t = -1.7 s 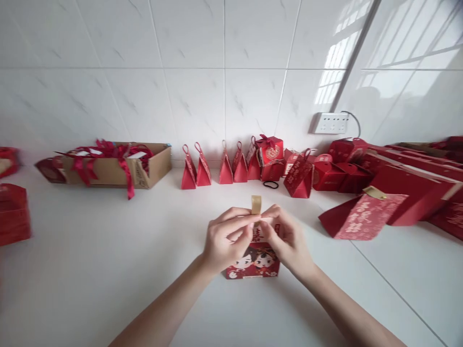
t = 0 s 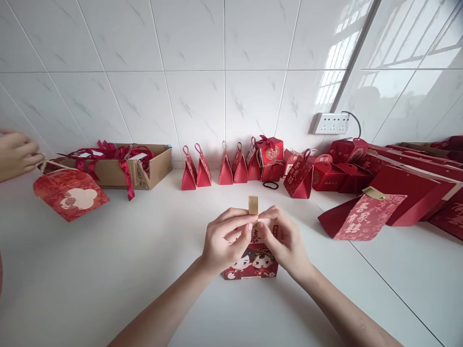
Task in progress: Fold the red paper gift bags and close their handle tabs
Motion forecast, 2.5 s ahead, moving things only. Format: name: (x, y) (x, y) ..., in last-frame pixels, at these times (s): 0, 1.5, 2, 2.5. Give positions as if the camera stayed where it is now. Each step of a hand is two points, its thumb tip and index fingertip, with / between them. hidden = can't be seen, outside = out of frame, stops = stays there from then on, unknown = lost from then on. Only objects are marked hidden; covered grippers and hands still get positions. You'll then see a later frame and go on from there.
red gift bag with cartoon couple: (251, 257) (260, 200) (257, 200) (252, 202)
left hand: (251, 224)/(264, 218) (233, 203)/(237, 190) (242, 203)/(242, 201) (235, 200)/(233, 188)
right hand: (258, 221)/(255, 227) (300, 195)/(287, 203) (280, 195)/(286, 205) unknown

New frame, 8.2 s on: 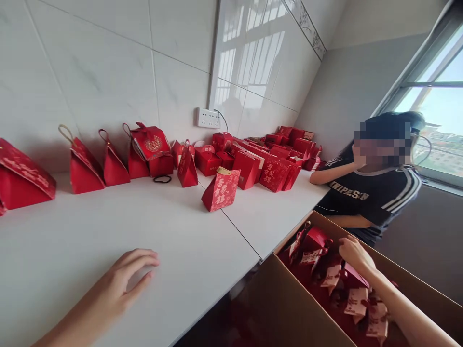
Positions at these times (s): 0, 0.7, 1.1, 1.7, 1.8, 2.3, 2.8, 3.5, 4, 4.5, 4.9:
red floral gift bag with gold lettering and gold tab: (221, 190) (201, 194) (78, 273) (92, 260) (89, 264) (79, 278) (78, 282) (82, 280) stops
left hand: (152, 269)/(157, 268) (120, 257)/(131, 240) (11, 227)/(57, 225) (76, 237)/(56, 256) (72, 239)/(66, 250) (66, 246)/(63, 261) (65, 253)/(45, 261) (51, 271)/(77, 246) (52, 269)/(75, 245) (54, 264)/(75, 242) (54, 263)/(75, 243)

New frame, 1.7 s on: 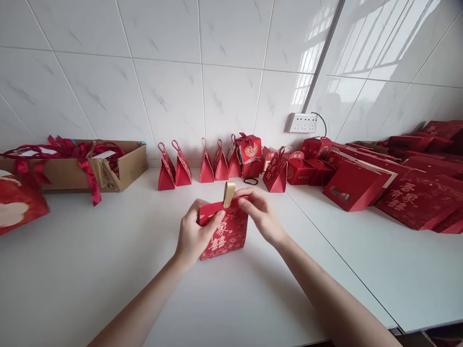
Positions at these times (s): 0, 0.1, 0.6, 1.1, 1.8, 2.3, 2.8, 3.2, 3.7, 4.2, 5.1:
red floral gift bag with gold lettering and gold tab: (225, 229) (224, 231) (223, 239) (224, 242) (227, 242) (227, 242) (226, 242) (227, 242) (228, 242) (226, 241) (243, 198)
left hand: (222, 210)/(212, 219) (222, 211)/(216, 217) (225, 215)/(224, 225) (225, 220)/(223, 222) (222, 229)/(241, 219) (222, 228)/(240, 218) (221, 225)/(237, 216) (221, 224)/(236, 216) (221, 223)/(237, 216) (225, 221)/(224, 196) (232, 223)/(220, 197)
right hand: (240, 196)/(236, 197) (232, 204)/(232, 207) (234, 220)/(233, 224) (234, 225)/(234, 229) (237, 226)/(237, 232) (236, 226)/(236, 232) (236, 224)/(237, 229) (237, 225)/(237, 230) (236, 225)/(236, 229) (233, 221)/(234, 223) (272, 182)/(273, 189)

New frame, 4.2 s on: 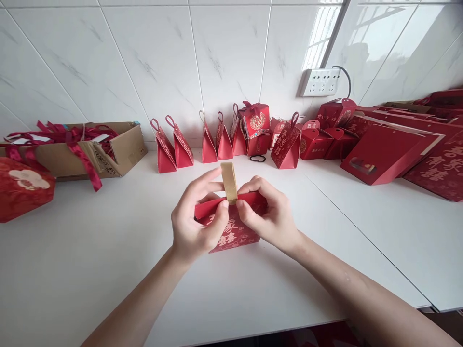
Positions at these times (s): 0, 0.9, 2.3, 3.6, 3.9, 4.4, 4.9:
red floral gift bag with gold lettering and gold tab: (231, 223) (250, 174) (241, 177) (240, 183) (240, 180) (240, 176) (235, 179)
left hand: (228, 200)/(224, 170) (237, 202)/(222, 175) (216, 183)/(220, 176) (204, 172)/(212, 174) (207, 171)/(209, 176) (205, 173)/(212, 174) (229, 200)/(209, 173)
right hand: (238, 200)/(239, 203) (285, 153)/(285, 161) (268, 160)/(264, 169) (271, 165)/(276, 178) (272, 165)/(272, 177) (271, 161)/(266, 161) (276, 159)/(272, 169)

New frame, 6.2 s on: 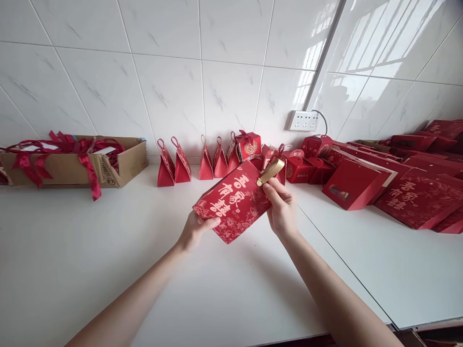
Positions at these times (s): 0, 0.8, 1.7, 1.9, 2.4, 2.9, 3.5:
red floral gift bag with gold lettering and gold tab: (233, 202) (229, 211) (230, 204) (231, 205) (229, 203) stops
left hand: (221, 216)/(220, 200) (227, 232)/(200, 193) (215, 209)/(214, 197) (214, 209)/(215, 200) (209, 204)/(213, 199) (204, 201)/(214, 196) (220, 220)/(209, 189)
right hand: (264, 184)/(259, 185) (260, 189)/(264, 184) (262, 187)/(259, 186) (268, 181)/(262, 179) (271, 179)/(264, 180) (269, 183)/(261, 181) (263, 183)/(265, 183)

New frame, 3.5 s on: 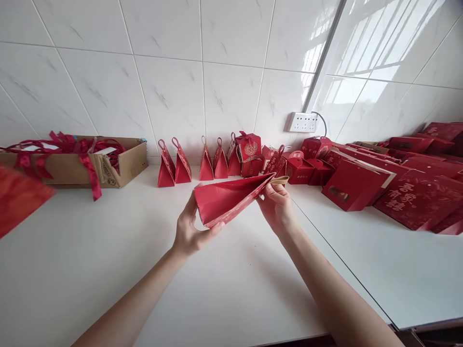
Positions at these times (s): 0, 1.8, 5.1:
red floral gift bag with gold lettering and gold tab: (228, 200) (222, 193) hidden
left hand: (222, 220)/(210, 189) (200, 194)/(202, 196) unknown

